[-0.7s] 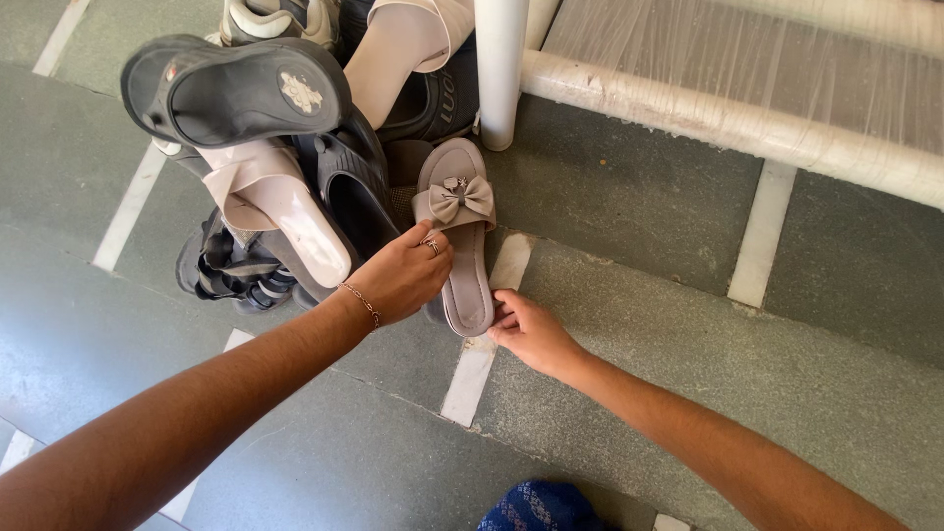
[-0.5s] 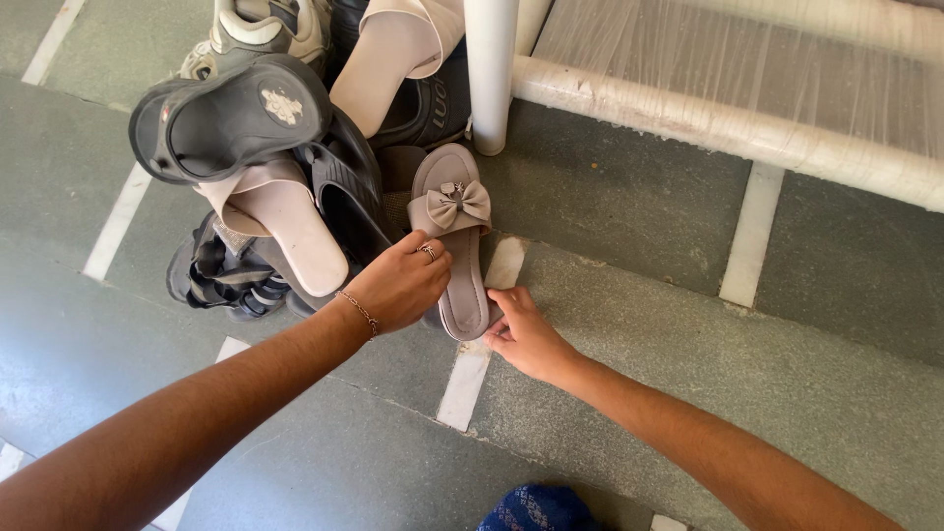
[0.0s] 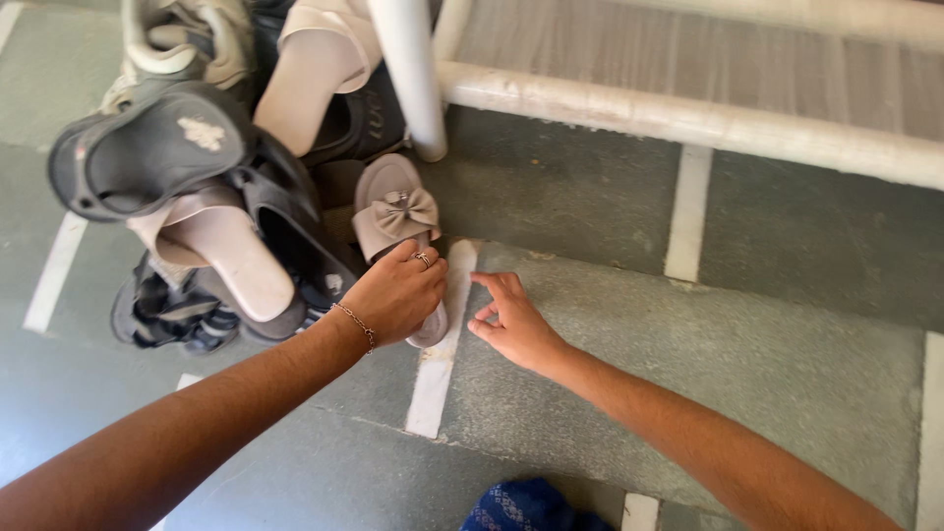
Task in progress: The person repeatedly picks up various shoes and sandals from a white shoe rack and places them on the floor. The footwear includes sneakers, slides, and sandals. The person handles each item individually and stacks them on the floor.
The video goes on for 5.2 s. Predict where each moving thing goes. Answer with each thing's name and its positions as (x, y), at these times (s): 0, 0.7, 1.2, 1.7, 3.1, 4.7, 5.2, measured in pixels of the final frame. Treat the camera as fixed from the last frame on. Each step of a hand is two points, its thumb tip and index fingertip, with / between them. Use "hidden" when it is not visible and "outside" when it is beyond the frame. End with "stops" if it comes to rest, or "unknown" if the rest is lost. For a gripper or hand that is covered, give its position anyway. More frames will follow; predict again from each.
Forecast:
mauve slide sandal with bow: hidden outside outside hidden outside (232, 262) (248, 261)
left hand: (419, 306)/(424, 285) (761, 218)/(787, 204) outside outside (847, 245)/(936, 240) (238, 281)/(244, 241) (236, 293)/(244, 253)
right hand: (472, 324)/(471, 277) (792, 232)/(827, 189) outside outside (885, 290)/outside unknown

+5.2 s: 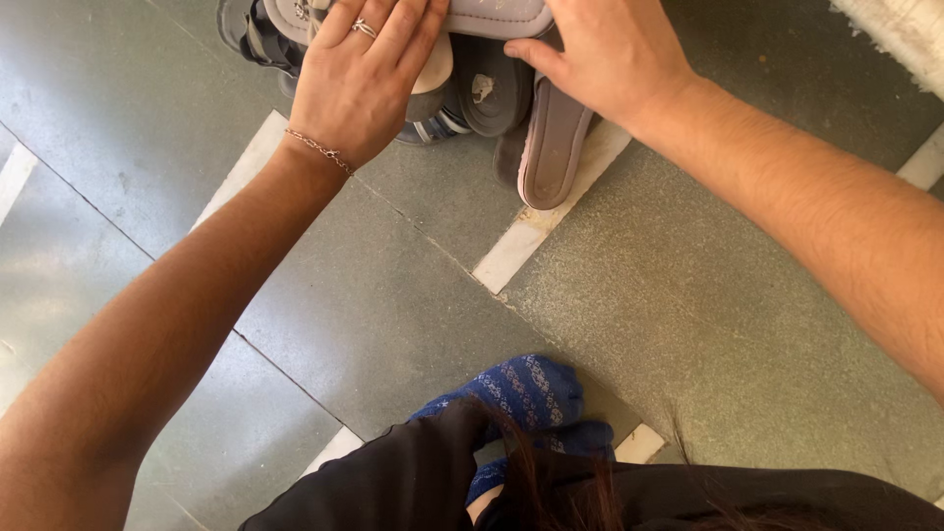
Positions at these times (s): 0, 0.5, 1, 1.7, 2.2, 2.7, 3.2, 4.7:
mauve slide sandal with bow: (435, 9) outside outside outside outside outside stops
left hand: (393, 51)/outside (403, 60)/outside (423, 77)/outside (416, 96)/outside (383, 51)/outside outside outside (595, 31)/outside

